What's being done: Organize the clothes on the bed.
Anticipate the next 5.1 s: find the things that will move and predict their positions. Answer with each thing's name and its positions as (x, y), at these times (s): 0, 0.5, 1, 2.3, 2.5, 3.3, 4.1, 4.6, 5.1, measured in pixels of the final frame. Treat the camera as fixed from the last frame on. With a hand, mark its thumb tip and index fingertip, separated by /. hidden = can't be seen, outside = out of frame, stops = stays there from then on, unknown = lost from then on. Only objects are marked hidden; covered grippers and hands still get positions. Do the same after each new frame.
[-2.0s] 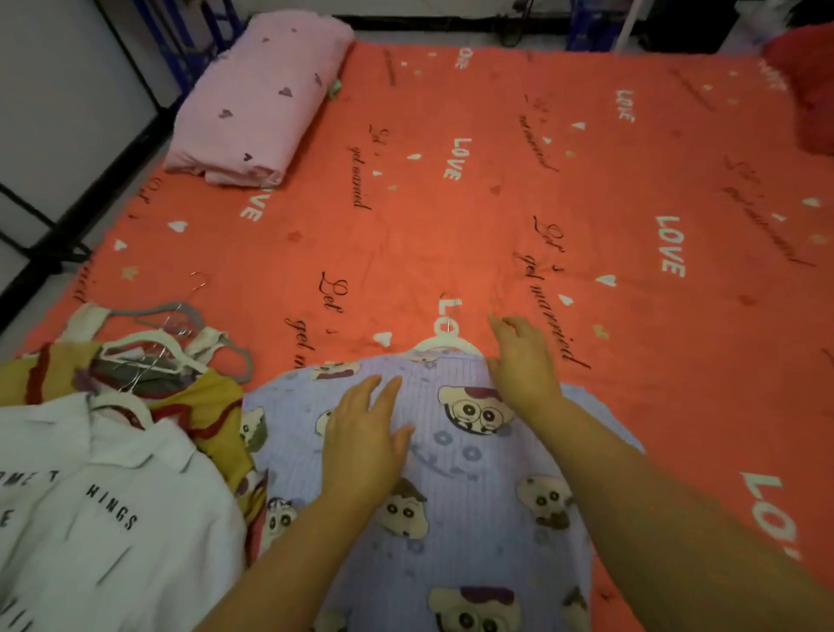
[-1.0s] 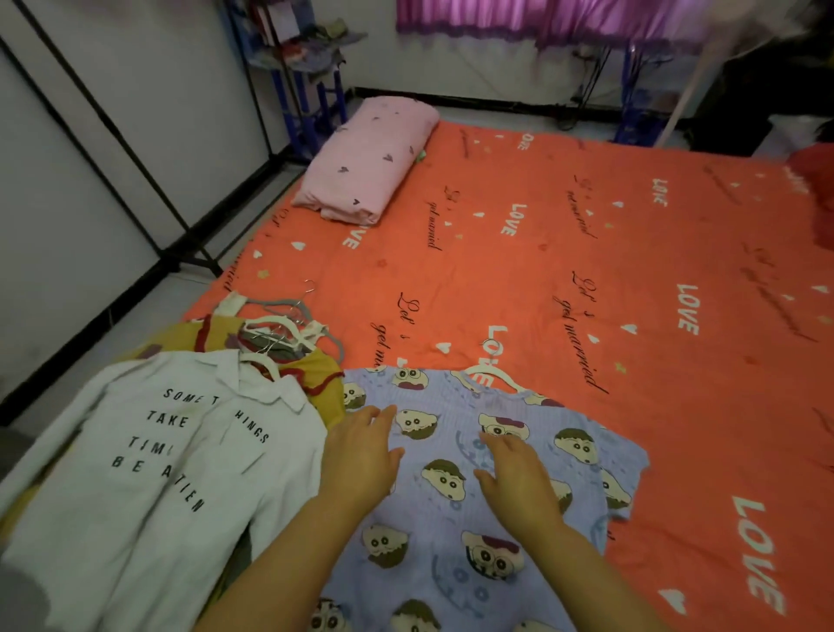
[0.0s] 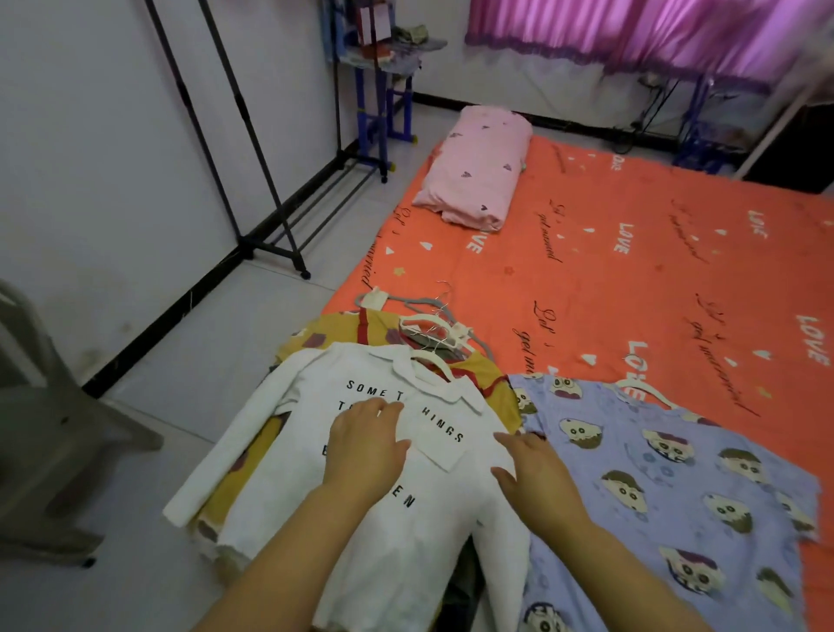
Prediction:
white lettered shirt on hanger: (397, 502) (397, 502) (405, 481) outside outside outside outside outside outside
left hand: (410, 426)/(401, 389) (392, 384)/(387, 358) (404, 390)/(398, 370) outside outside outside outside outside outside
right hand: (490, 459)/(494, 421) (443, 389)/(446, 367) (441, 369)/(441, 356) outside outside unknown

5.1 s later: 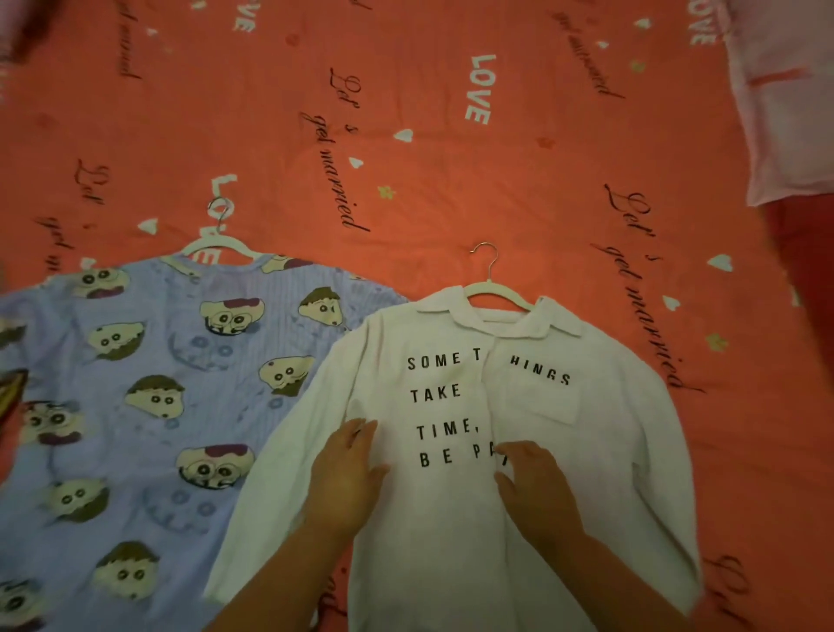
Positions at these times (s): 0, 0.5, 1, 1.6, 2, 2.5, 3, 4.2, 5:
white lettered shirt on hanger: (476, 456) (468, 479) (487, 493) (483, 465) stops
left hand: (388, 460)/(371, 414) (314, 550)/(261, 490) (340, 563)/(352, 504) outside/(383, 574) outside outside outside outside outside
right hand: (496, 462)/(493, 436) (424, 586)/(427, 551) (439, 610)/(441, 575) outside/(501, 604) outside outside outside outside outside

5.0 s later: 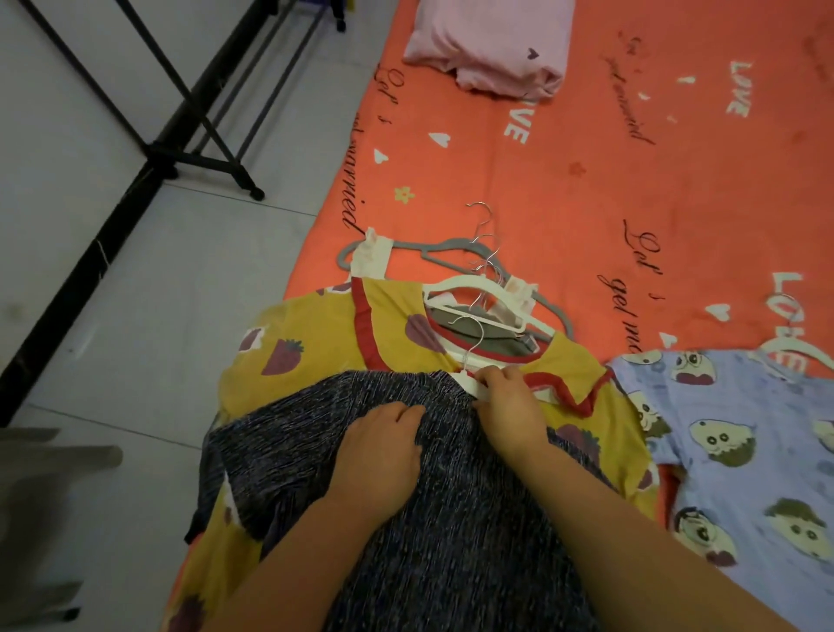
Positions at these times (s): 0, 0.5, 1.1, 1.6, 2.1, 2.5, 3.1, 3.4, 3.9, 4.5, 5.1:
dark gray knit top on hanger: (437, 521) (460, 574) hidden hidden hidden hidden hidden hidden outside outside outside
left hand: (422, 431)/(422, 384) (487, 437)/(493, 374) unknown
right hand: (479, 396)/(478, 369) (541, 454)/(537, 445) unknown

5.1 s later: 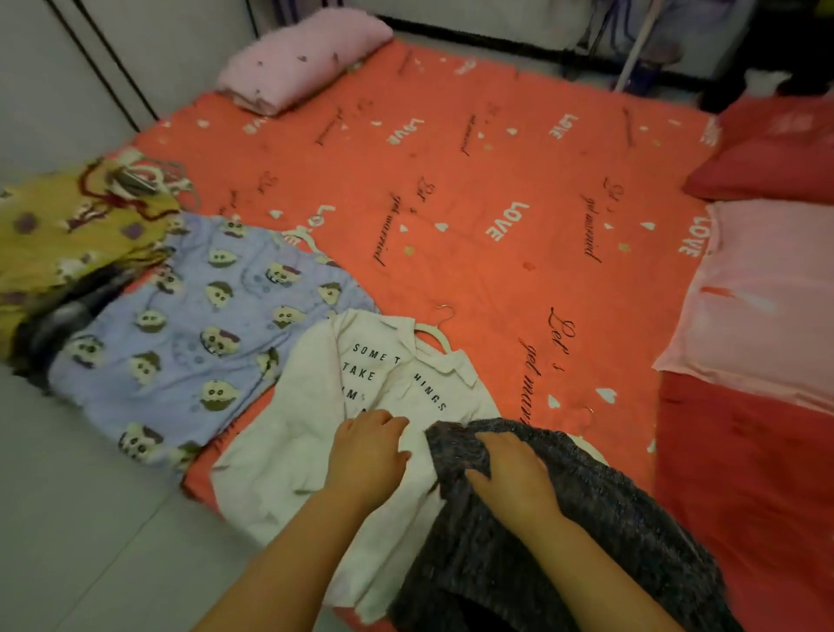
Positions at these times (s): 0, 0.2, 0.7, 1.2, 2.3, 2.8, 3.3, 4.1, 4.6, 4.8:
yellow red-trimmed dress on hanger: (72, 228) (72, 228) (72, 228) (72, 228) (72, 228) (72, 228) (100, 243) outside outside outside
left hand: (412, 438)/(410, 405) (261, 449)/(261, 410) outside outside outside outside/(12, 152) (77, 180)/(92, 172) (4, 122)/(10, 102) outside outside
right hand: (462, 462)/(474, 422) (333, 463)/(347, 417) outside/(5, 417) outside outside (47, 186)/(65, 184) (147, 178)/(162, 170) (51, 135)/(58, 118) outside outside

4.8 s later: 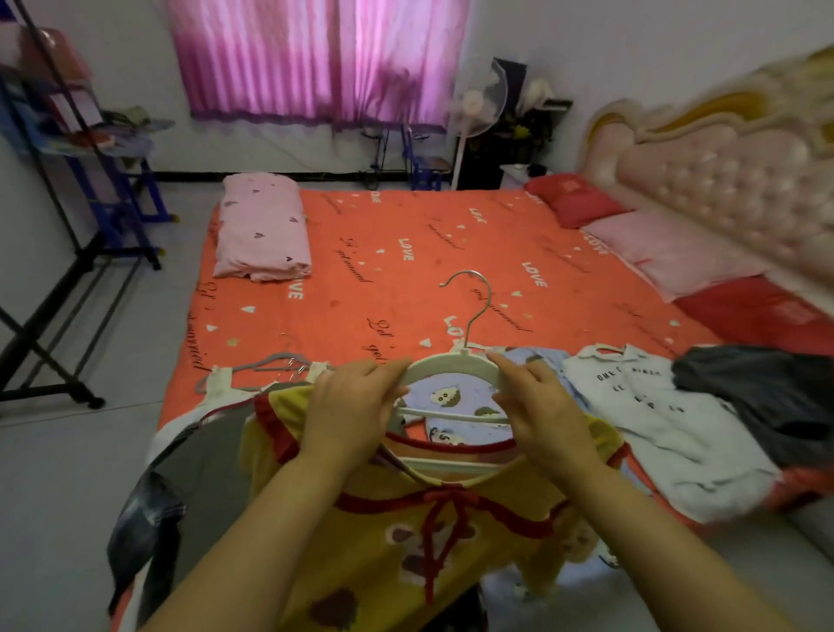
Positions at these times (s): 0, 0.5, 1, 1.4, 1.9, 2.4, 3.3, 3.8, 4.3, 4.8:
yellow red-trimmed dress on hanger: (417, 554) (663, 621) (769, 581) (656, 441) (567, 388) (506, 393) (499, 427) stops
left hand: (394, 390)/(402, 364) (681, 437)/(694, 408) (737, 390)/(734, 358) (626, 292)/(620, 272) (529, 277)/(524, 265) (464, 313)/(460, 305) (474, 362)/(459, 351) (423, 410)/(401, 401) (268, 497)/(247, 478) (230, 441)/(218, 422)
right hand: (493, 391)/(487, 345) (786, 444)/(777, 411) outside (697, 293)/(698, 289) (579, 277)/(578, 275) (503, 312)/(502, 312) (503, 365)/(495, 355) (461, 396)/(449, 380) (353, 464)/(346, 441) (303, 425)/(301, 410)

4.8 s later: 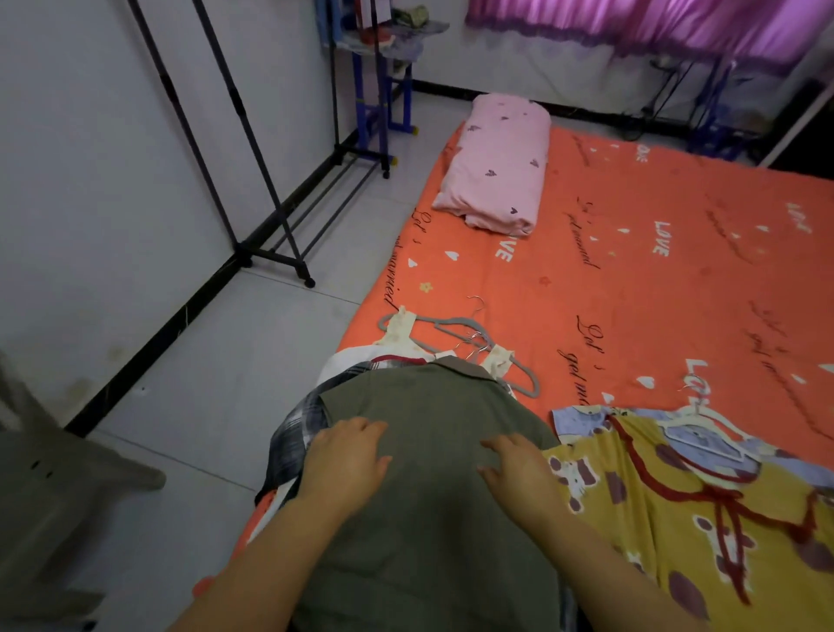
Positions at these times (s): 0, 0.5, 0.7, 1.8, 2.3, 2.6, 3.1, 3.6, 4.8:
olive green collared shirt on hanger: (430, 502) (430, 502) (430, 502) (444, 453) (449, 478) outside outside hidden hidden
left hand: (394, 444)/(389, 409) (429, 392)/(424, 358) (431, 394)/(422, 354) (423, 393)/(417, 346) (412, 410)/(427, 335) (473, 516)/(528, 428) unknown
right hand: (476, 460)/(478, 434) (489, 419)/(497, 399) (479, 410)/(500, 380) (482, 398)/(503, 358) (519, 430)/(563, 349) (650, 618)/(784, 542) unknown

